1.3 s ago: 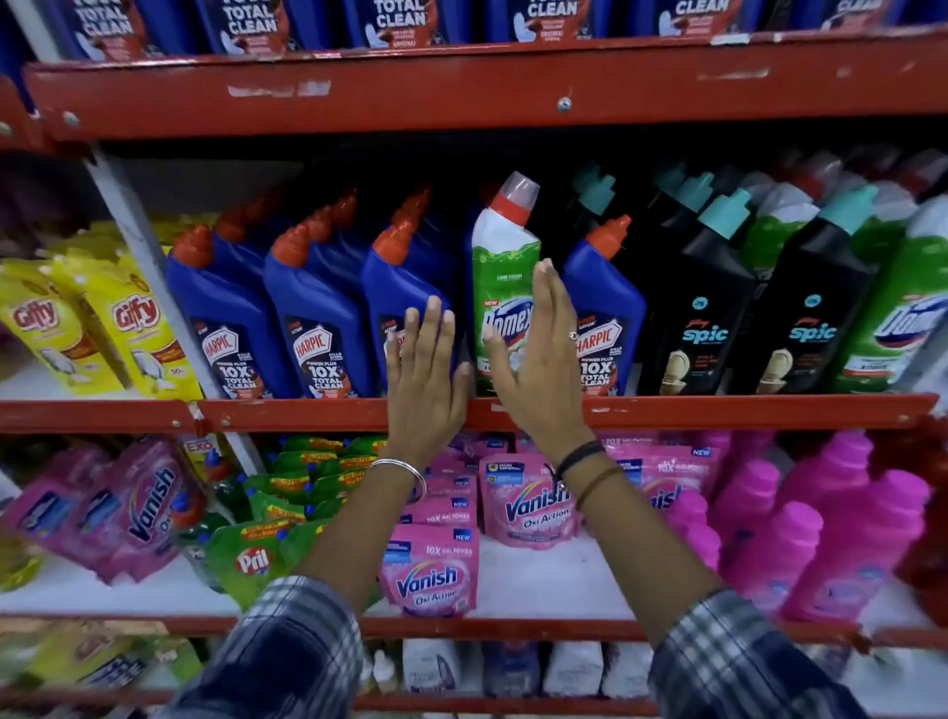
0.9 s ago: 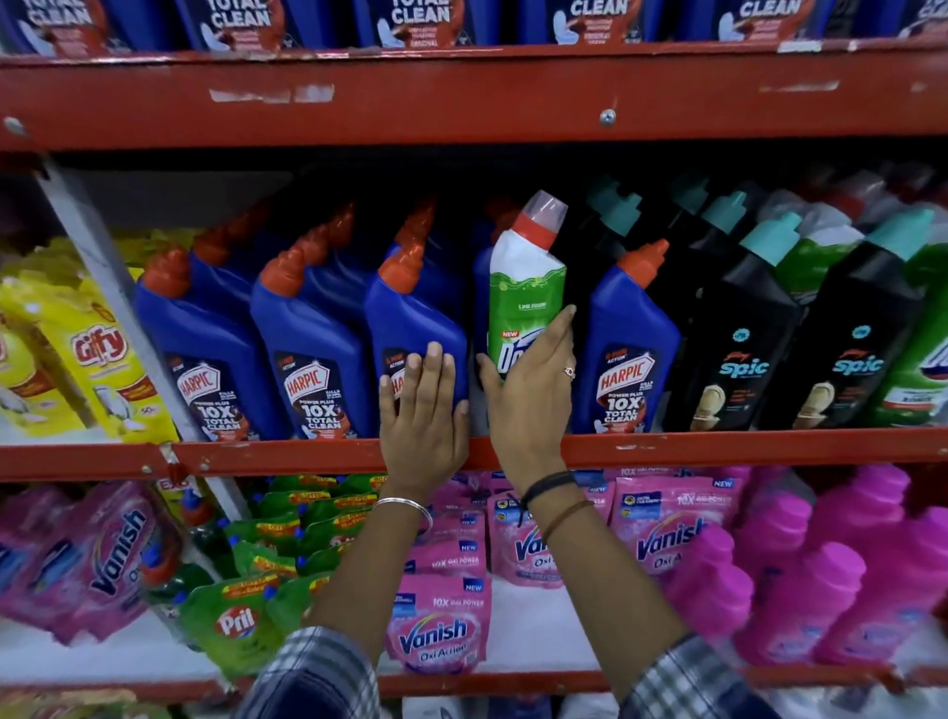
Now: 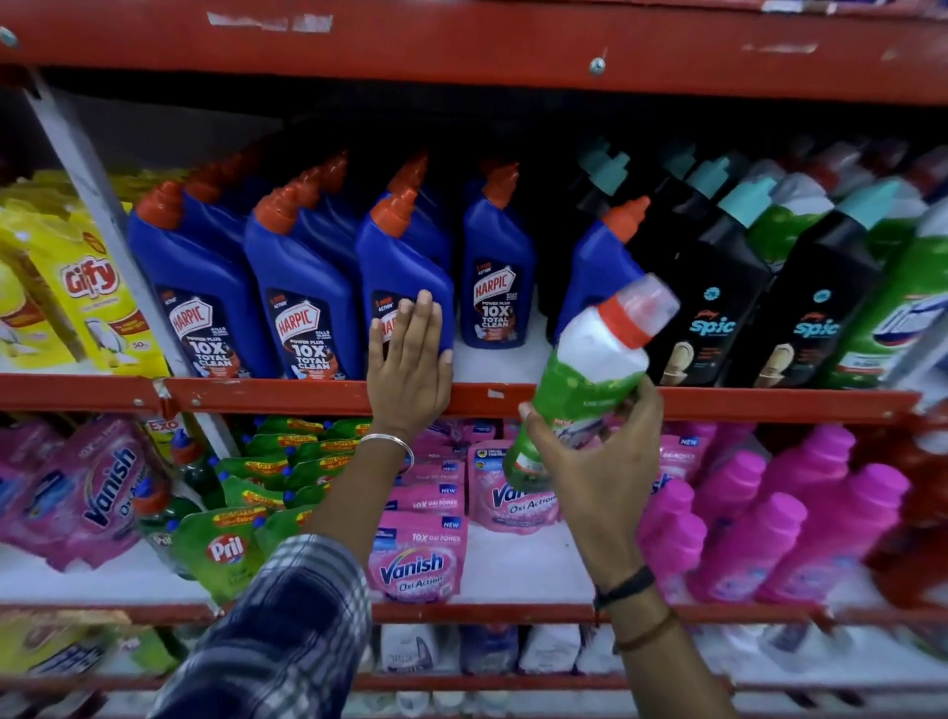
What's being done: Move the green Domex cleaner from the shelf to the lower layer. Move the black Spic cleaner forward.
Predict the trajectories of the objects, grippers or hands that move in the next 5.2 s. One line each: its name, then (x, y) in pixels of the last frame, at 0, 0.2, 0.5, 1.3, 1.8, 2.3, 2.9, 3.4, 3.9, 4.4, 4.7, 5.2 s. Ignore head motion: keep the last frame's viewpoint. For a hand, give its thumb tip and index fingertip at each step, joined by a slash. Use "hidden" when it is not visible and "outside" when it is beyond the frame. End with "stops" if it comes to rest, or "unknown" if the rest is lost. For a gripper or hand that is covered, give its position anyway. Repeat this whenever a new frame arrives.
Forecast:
green Domex cleaner bottle: (585, 385) (573, 462) (543, 510) (532, 530) stops
blue Harpic cleaner bottle: (600, 279) (600, 279) (600, 279) (600, 279) (605, 294) (530, 287) (508, 294) stops
black Spic cleaner bottle: (818, 293) (818, 293) (818, 293) (818, 293) (818, 293) (818, 293) (818, 293) (818, 293) (816, 291) (858, 312) (859, 261) (634, 271)
right hand: (524, 409)/(618, 363) (527, 482)/(594, 443) (510, 529)/(561, 493) (548, 466)/(599, 457) (547, 331)/(645, 315) (481, 321)/(575, 292) (458, 323)/(549, 307) (715, 341)/(767, 343) (752, 317)/(861, 310) (774, 321)/(900, 317) (758, 287)/(903, 275) (574, 293)/(678, 271)

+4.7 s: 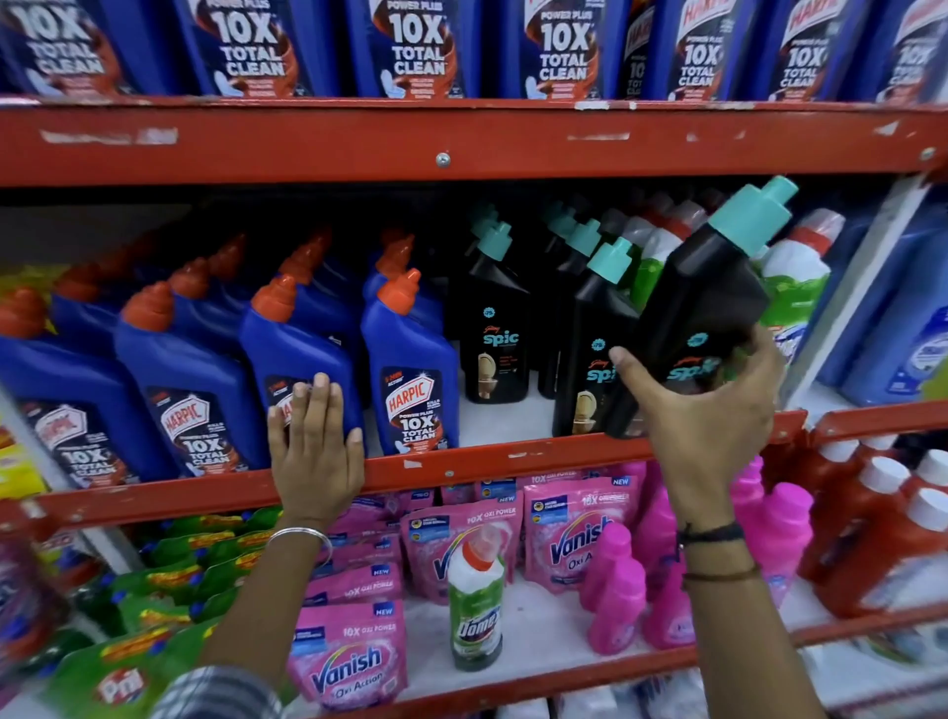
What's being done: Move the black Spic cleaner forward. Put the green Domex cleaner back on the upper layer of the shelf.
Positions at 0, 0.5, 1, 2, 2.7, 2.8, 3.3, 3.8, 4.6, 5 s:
green Domex cleaner bottle: (476, 600) (476, 600) (476, 600) (477, 591) (522, 534) (550, 510) (740, 336) (713, 307) (709, 323) (717, 321)
black Spic cleaner bottle: (698, 314) (519, 335) (508, 348) stops
left hand: (350, 423)/(326, 380) (351, 426)/(328, 381) (352, 426)/(329, 382) (351, 426)/(328, 384) (350, 423)/(327, 381) (351, 422)/(326, 379) (349, 424)/(325, 381) (348, 424)/(323, 380) (348, 424)/(320, 380) (341, 402)/(322, 363)
right hand: (623, 343)/(742, 320) (467, 360)/(563, 330) (460, 366)/(558, 343) (440, 595)/(512, 560) (483, 561)/(533, 524) (506, 534)/(559, 499) (684, 357)/(749, 347) (673, 315)/(747, 293) (668, 335)/(740, 316) (676, 316)/(717, 292)

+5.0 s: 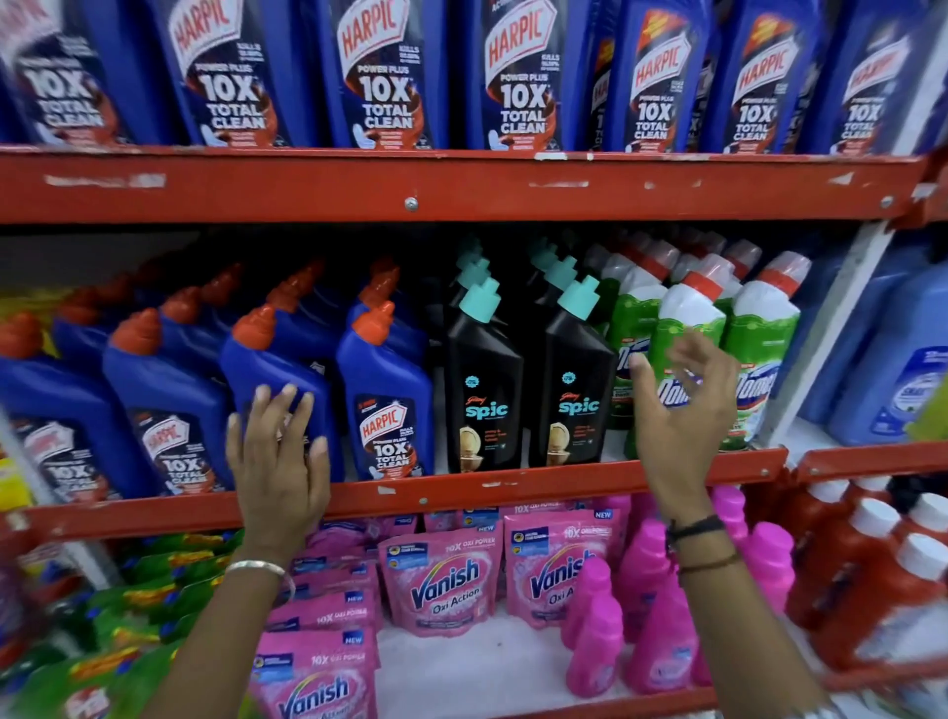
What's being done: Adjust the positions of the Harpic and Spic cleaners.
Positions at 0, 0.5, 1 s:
left hand: (314, 427)/(299, 388) (392, 327)/(371, 306) (389, 325)/(377, 307)
right hand: (639, 353)/(680, 330) (465, 307)/(484, 297) (471, 291)/(481, 301)

